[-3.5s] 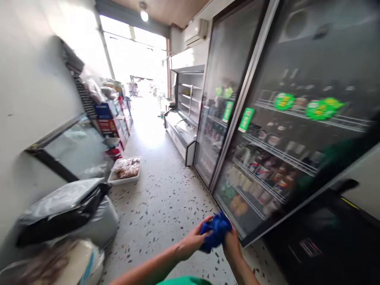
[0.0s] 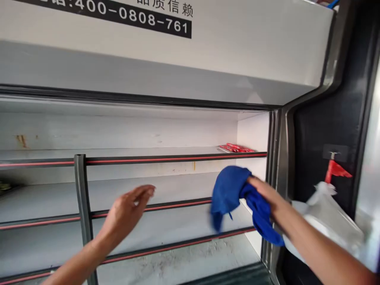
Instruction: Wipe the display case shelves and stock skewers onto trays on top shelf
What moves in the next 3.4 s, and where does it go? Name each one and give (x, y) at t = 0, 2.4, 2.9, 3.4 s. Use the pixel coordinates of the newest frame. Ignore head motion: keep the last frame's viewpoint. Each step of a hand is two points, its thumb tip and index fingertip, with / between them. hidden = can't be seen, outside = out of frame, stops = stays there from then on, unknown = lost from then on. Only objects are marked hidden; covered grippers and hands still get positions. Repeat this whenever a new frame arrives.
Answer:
blue cleaning cloth: (240, 196) (66, 164) (93, 146) (112, 133)
left hand: (151, 192)/(153, 190) (80, 173)/(85, 162) (81, 170)/(88, 161) (82, 170)/(91, 163)
right hand: (235, 174)/(231, 176) (81, 170)/(79, 169) unknown

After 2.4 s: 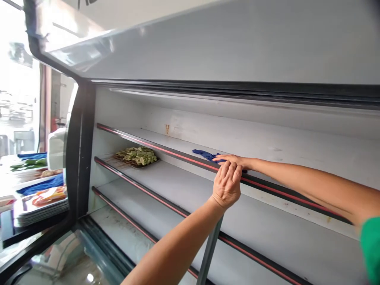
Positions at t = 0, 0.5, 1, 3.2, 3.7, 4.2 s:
blue cleaning cloth: (208, 155) (222, 140) (232, 129) hidden hidden (161, 121)
left hand: (236, 178)/(245, 167) (235, 174)/(246, 166) (235, 173)/(246, 168) (156, 143)/(160, 139) (143, 141)/(149, 136) (116, 131)/(120, 136)

